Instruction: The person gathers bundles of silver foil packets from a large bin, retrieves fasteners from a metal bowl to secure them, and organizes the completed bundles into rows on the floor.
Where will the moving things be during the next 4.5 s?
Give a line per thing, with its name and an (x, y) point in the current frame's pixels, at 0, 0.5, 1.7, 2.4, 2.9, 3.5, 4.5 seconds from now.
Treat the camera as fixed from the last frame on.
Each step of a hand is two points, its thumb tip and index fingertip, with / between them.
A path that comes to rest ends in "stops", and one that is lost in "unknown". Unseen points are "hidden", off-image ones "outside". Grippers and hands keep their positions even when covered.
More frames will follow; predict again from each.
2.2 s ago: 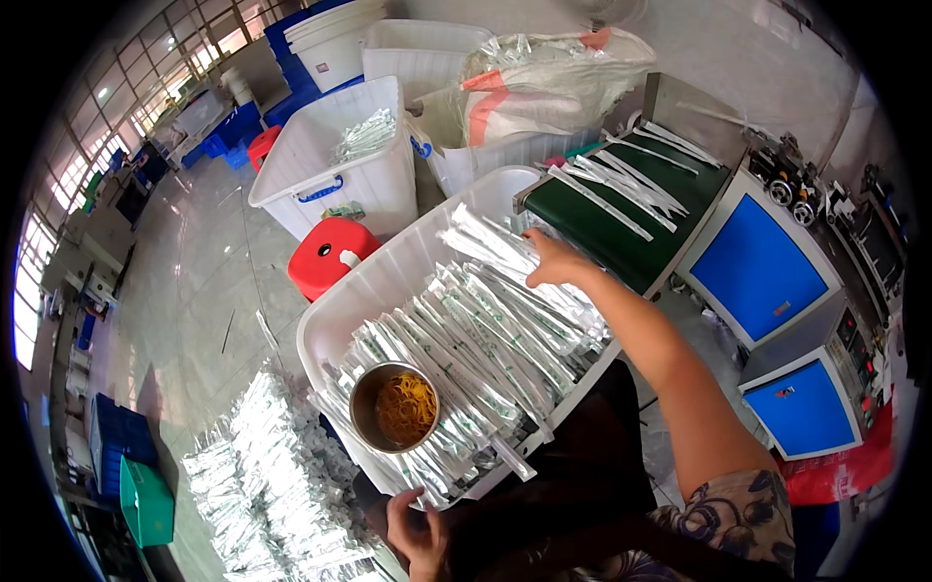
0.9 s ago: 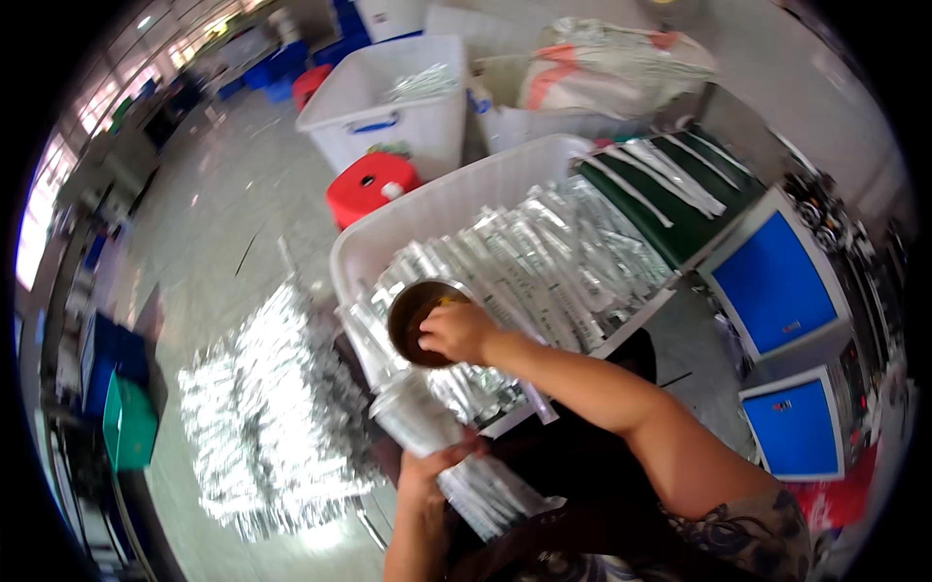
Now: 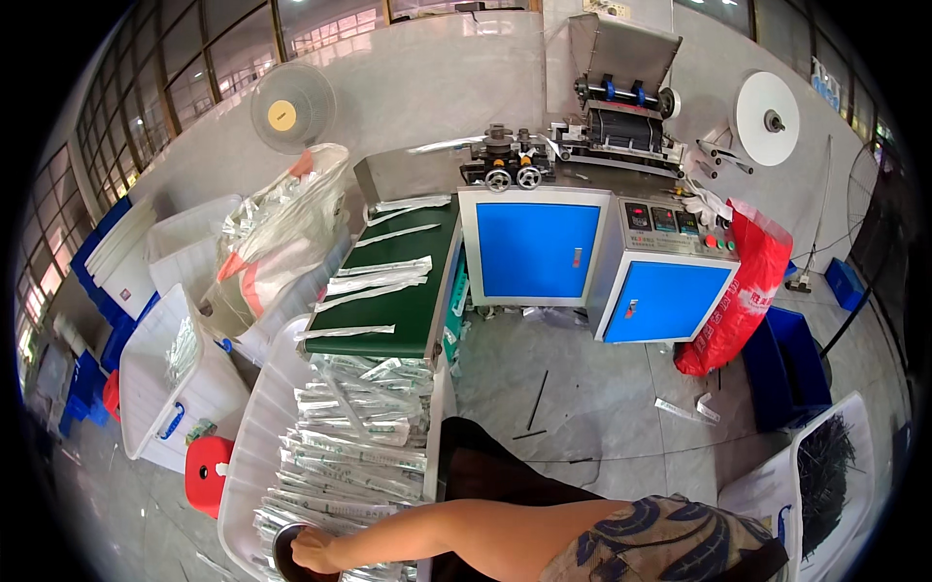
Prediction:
left hand: outside outside outside/(373, 565) outside outside unknown
right hand: (309, 561)/(315, 559) (310, 562)/(311, 557) outside outside outside outside (366, 329)/(370, 288)

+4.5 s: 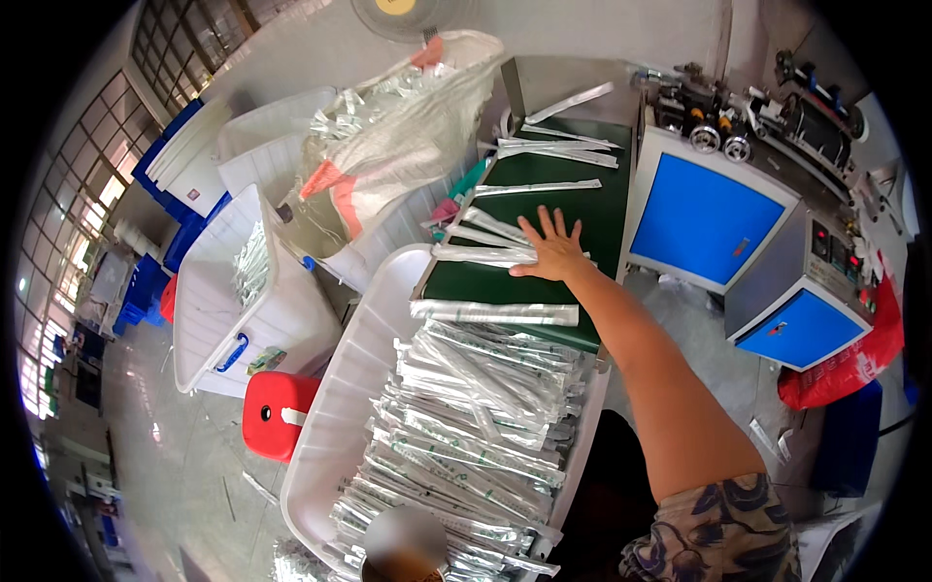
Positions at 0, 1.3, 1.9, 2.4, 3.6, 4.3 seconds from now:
bundle of silver foil packets: hidden (487, 516) (478, 464) (474, 500) (523, 525) (540, 563)
left hand: outside (436, 499)/(445, 480) (466, 433)/(468, 433) (451, 482)/(458, 477) (460, 518)/(500, 492) (547, 553)/(535, 534)
right hand: (517, 271)/(526, 220) (525, 492)/(529, 491) (527, 445)/(527, 441) (522, 360)/(519, 349) (586, 527)/(580, 524) (568, 566)/(572, 547)

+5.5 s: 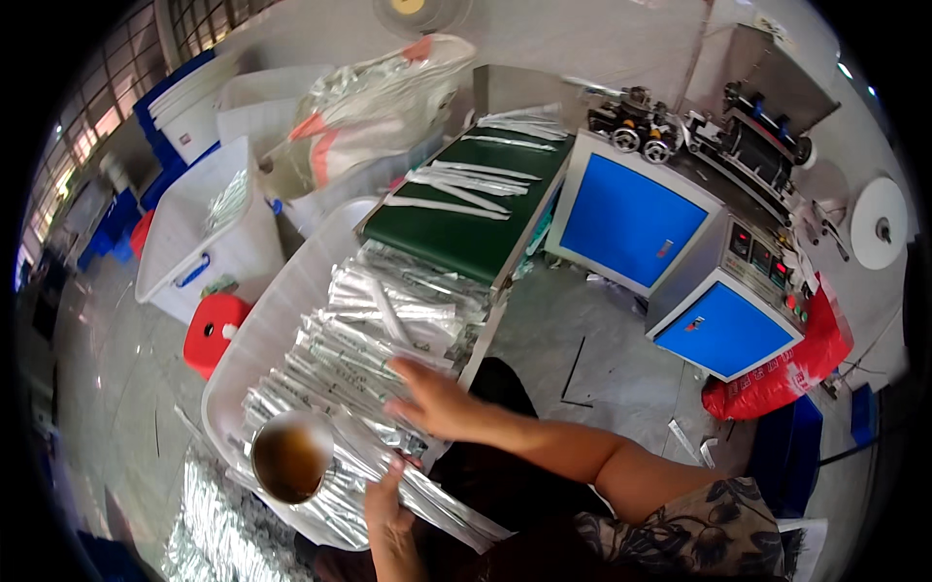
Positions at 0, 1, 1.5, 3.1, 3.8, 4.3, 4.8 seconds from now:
bundle of silver foil packets: (408, 483) (430, 485) (427, 487) (373, 459) (370, 444) (373, 434) (359, 427)
left hand: (404, 460)/(400, 450) (460, 479)/(446, 458) (460, 488)/(454, 476) (373, 422)/(372, 423) (361, 424)/(368, 414) (377, 409)/(376, 407) (349, 390)/(350, 394)
right hand: (395, 401)/(395, 364) (444, 444)/(444, 439) (451, 405)/(447, 405) (509, 490)/(500, 497) (452, 465)/(449, 458) (448, 465)/(449, 443) (479, 441)/(477, 443)

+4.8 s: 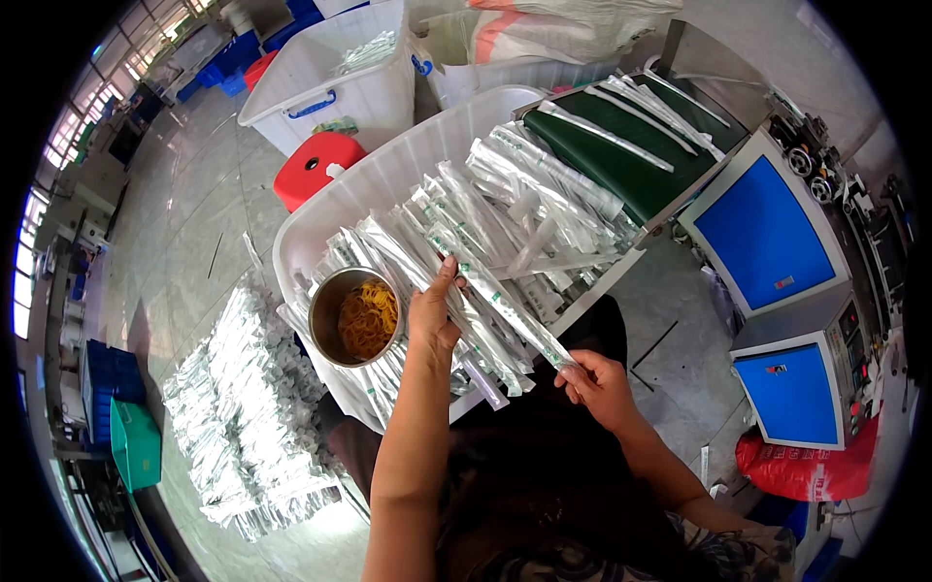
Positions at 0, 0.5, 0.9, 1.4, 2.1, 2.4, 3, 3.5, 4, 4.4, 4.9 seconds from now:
bundle of silver foil packets: (444, 303) (454, 300) (466, 296) (534, 339) (636, 345) (672, 347) (601, 340) (598, 284) (626, 248) (515, 304) (475, 354)
pair of black chopsticks: hidden hidden hidden (580, 290) (836, 404) (827, 366) (803, 303) hidden hidden hidden hidden
torn foil chopstick wrapper: (507, 310) (508, 303) (515, 300) (573, 373) (638, 383) (663, 386) (604, 382) (638, 288) (709, 244) hidden hidden
left hand: (452, 260)/(448, 266) (464, 255)/(464, 262) (495, 267)/(491, 275) (571, 341)/(563, 335) (598, 320)/(576, 316) (678, 353)/(671, 341) (619, 359)/(614, 353) (616, 268)/(605, 264) (653, 262)/(644, 272) (506, 278)/(519, 298) (484, 346)/(502, 363)
right hand: (566, 367)/(561, 369) (546, 356)/(536, 364) (546, 358)/(529, 365) (593, 276)/(586, 269) (835, 388)/(842, 388) unknown

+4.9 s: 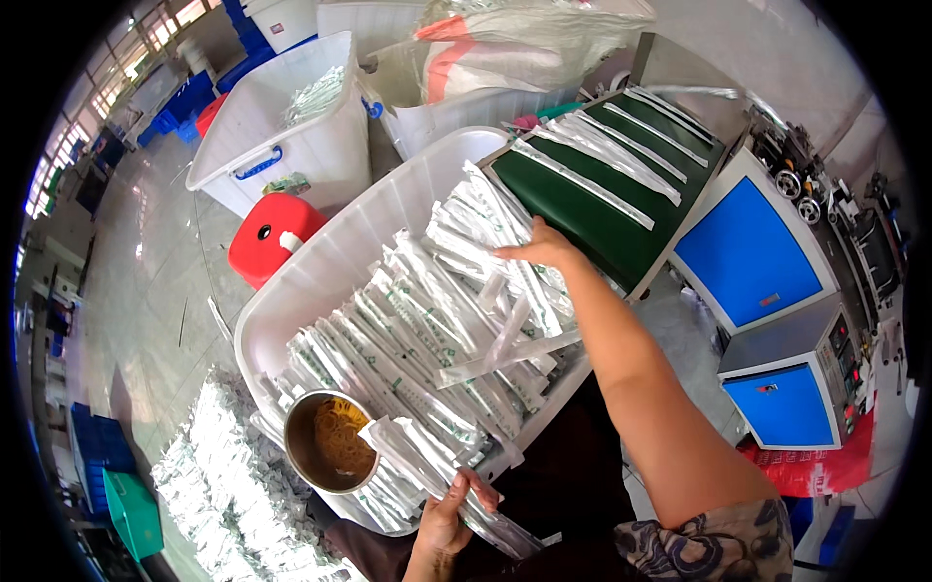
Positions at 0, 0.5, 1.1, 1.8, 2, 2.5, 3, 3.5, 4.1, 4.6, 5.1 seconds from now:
bundle of silver foil packets: (449, 485) (442, 495) (446, 508) (446, 442) (431, 450) (451, 473) (474, 498) (499, 524) (452, 544) (439, 532) (449, 524)
left hand: (457, 478)/(478, 487) (458, 491)/(473, 500) (454, 493)/(467, 500) (437, 436)/(447, 395) (439, 437)/(437, 403) (387, 494)/(378, 455) (442, 497)/(467, 459) (489, 524)/(528, 481) (438, 540)/(450, 498) (437, 527)/(447, 489) (444, 512)/(459, 473)
right hand: (498, 258)/(539, 221) (454, 375)/(458, 305) (471, 378)/(467, 327) (490, 469)/(476, 424) (480, 490)/(470, 436) (419, 305)/(435, 274) (466, 535)/(438, 502) (487, 494)/(493, 380) (502, 391)/(495, 383) (502, 332)/(495, 325) (569, 448)/(574, 451)

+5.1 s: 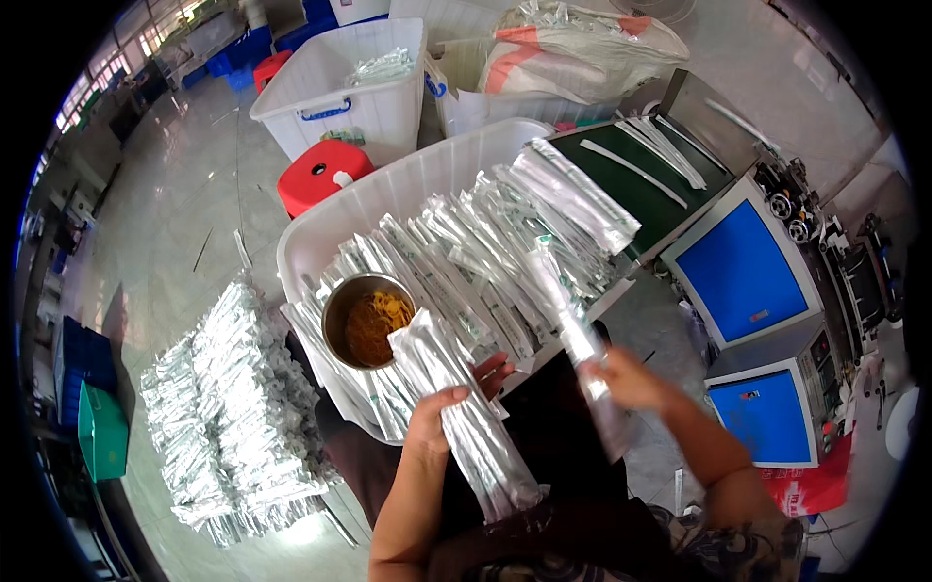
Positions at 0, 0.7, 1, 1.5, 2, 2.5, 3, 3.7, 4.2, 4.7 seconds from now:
bundle of silver foil packets: (460, 415) (463, 435) (464, 444) (399, 475) (372, 464) (378, 479) (386, 497) (442, 493) (291, 500) (208, 502)
left hand: (461, 395)/(478, 368) (506, 411)/(503, 385) (467, 417)/(489, 398) (420, 484)/(422, 442) (365, 459)/(361, 420) (371, 438)/(375, 417) (385, 511)/(417, 461) (487, 505)/(501, 451) (350, 526)/(317, 481) (207, 503)/(219, 526)
right hand: (576, 366)/(578, 375) (489, 447)/(489, 424) (486, 475)/(496, 432) (354, 357)/(347, 370) (362, 332)/(367, 334) (370, 410)/(379, 406) (474, 456)/(489, 463) (442, 497)/(377, 409) (270, 526)/(254, 485) (341, 485)/(333, 458)

